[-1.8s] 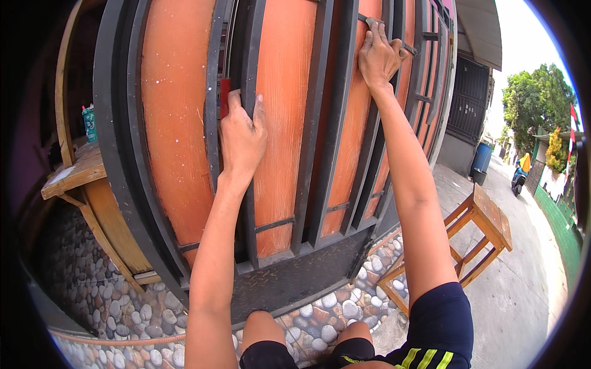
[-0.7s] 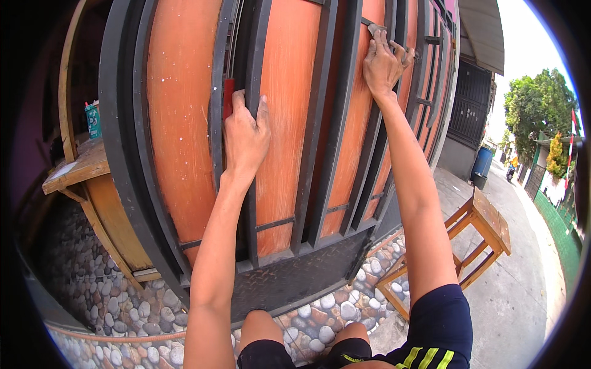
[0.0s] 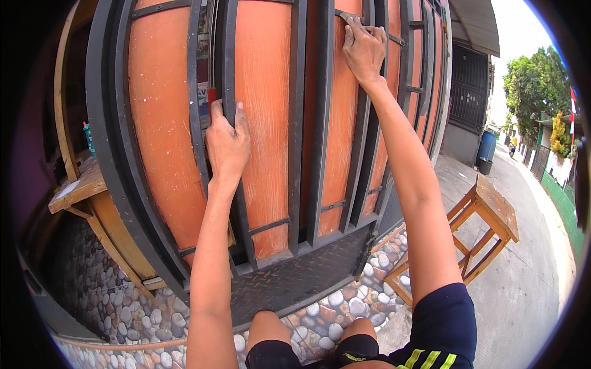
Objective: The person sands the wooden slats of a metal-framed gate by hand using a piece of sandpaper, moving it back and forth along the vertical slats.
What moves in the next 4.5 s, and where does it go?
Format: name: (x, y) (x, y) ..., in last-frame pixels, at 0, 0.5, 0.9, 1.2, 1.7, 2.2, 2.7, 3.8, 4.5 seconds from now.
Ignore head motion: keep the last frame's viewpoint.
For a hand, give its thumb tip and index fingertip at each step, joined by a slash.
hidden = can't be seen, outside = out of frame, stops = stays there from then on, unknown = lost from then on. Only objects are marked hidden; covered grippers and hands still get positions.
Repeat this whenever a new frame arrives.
folded piece of sandpaper: (348, 18) (343, 8) (346, 4) (341, 13) (340, 15) (336, 9) stops
left hand: (237, 103)/(227, 102) (236, 105)/(227, 103) (239, 102)/(230, 100) (237, 106)/(227, 103) (235, 104)/(223, 102) (236, 101)/(213, 104) (236, 103)/(221, 103) stops
right hand: (349, 28)/(350, 16) (337, 20)/(337, 6) (339, 14)/(337, 1) (337, 31)/(333, 13) (336, 26)/(331, 15) (332, 22)/(331, 8) (343, 24)/(342, 13) (347, 21)/(342, 13) (333, 20)/(328, 11)

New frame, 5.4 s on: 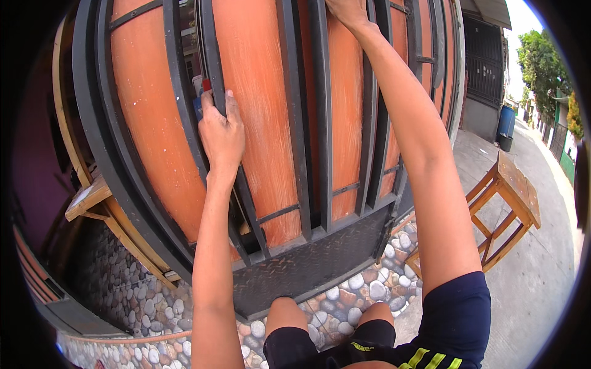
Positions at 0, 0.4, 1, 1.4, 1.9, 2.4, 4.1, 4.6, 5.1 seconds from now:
folded piece of sandpaper: outside (360, 9) (363, 95) (367, 32) (369, 51) (373, 69) (352, 292) (373, 272) (362, 269)
right hand: outside (356, 28)/(350, 14) (386, 95)/(368, 86) (388, 49)/(367, 39) (391, 71)/(368, 61) (391, 92)/(371, 84) (361, 288)/(356, 285) (383, 269)/(376, 264) (372, 263)/(364, 264)

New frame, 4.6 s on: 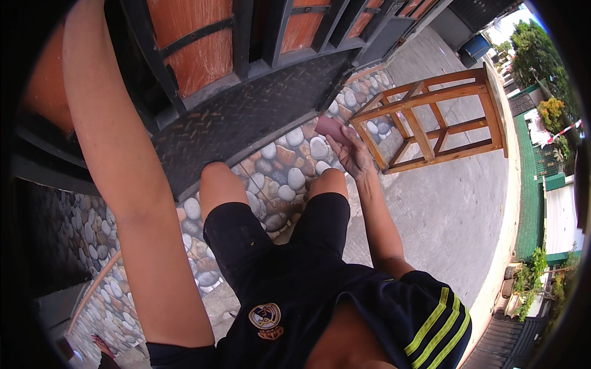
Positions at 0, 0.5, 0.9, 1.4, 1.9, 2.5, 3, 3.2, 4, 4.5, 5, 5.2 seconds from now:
folded piece of sandpaper: (331, 129) (318, 123) (308, 122) outside hidden hidden (342, 0) outside outside outside outside outside
right hand: (345, 127)/(334, 120) (333, 117)/(320, 117) (324, 113)/(310, 113) outside unknown

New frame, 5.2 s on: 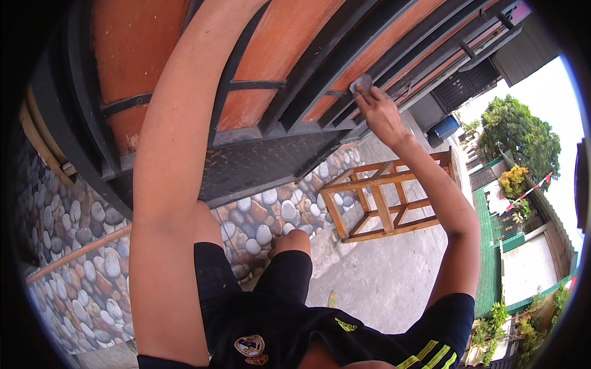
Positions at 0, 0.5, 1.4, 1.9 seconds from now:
folded piece of sandpaper: (360, 85) (419, 35) (393, 68) (432, 22)
right hand: (370, 101)/(364, 86) (415, 52)/(409, 38) (406, 86)/(395, 69) (428, 35)/(423, 21)

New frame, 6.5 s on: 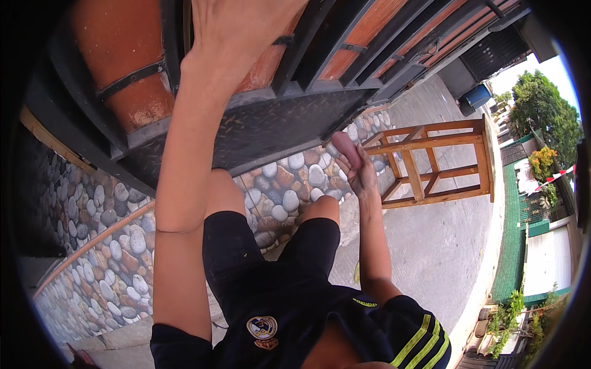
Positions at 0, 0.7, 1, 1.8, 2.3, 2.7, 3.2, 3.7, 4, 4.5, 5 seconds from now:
folded piece of sandpaper: (345, 148) (324, 180) (311, 194) (314, 195) (314, 187) (313, 179) (359, 77) (347, 85) (377, 56) (367, 70) (352, 82)
right hand: (363, 147)/(351, 143) (334, 180)/(324, 175) (315, 191)/(309, 186) (312, 192)/(307, 186) (311, 184)/(309, 181) (308, 183)/(307, 171) (355, 92)/(355, 75) (352, 99)/(347, 81) (382, 79)/(372, 56) (370, 91)/(360, 69) (362, 97)/(352, 80)

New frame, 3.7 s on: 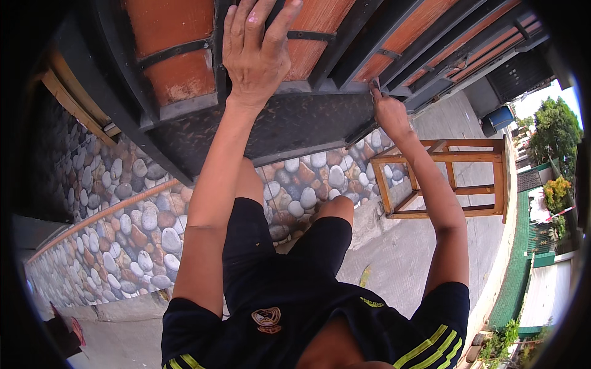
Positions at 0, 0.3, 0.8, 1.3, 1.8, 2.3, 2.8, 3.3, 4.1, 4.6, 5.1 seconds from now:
folded piece of sandpaper: (374, 86) (405, 60) (394, 73) (378, 83) (377, 89) (350, 91) (374, 86) (346, 88) (334, 80) (325, 80) (326, 87)
left hand: (275, 15)/outside (278, 19)/(299, 1) (282, 20)/(293, 11) (278, 19)/(289, 12) (281, 20)/(290, 16) (271, 24)/(276, 17) (273, 24)/(277, 19) (269, 24)/(268, 21) (270, 24)/(239, 2) stops
right hand: (378, 100)/(374, 82) (409, 83)/(400, 59) (396, 94)/(388, 71) (387, 99)/(379, 82) (372, 87)/(369, 85) (352, 90)/(350, 90) (370, 92)/(368, 90) (346, 95)/(345, 92) (330, 101)/(336, 84) (324, 98)/(321, 88) (323, 108)/(326, 93)

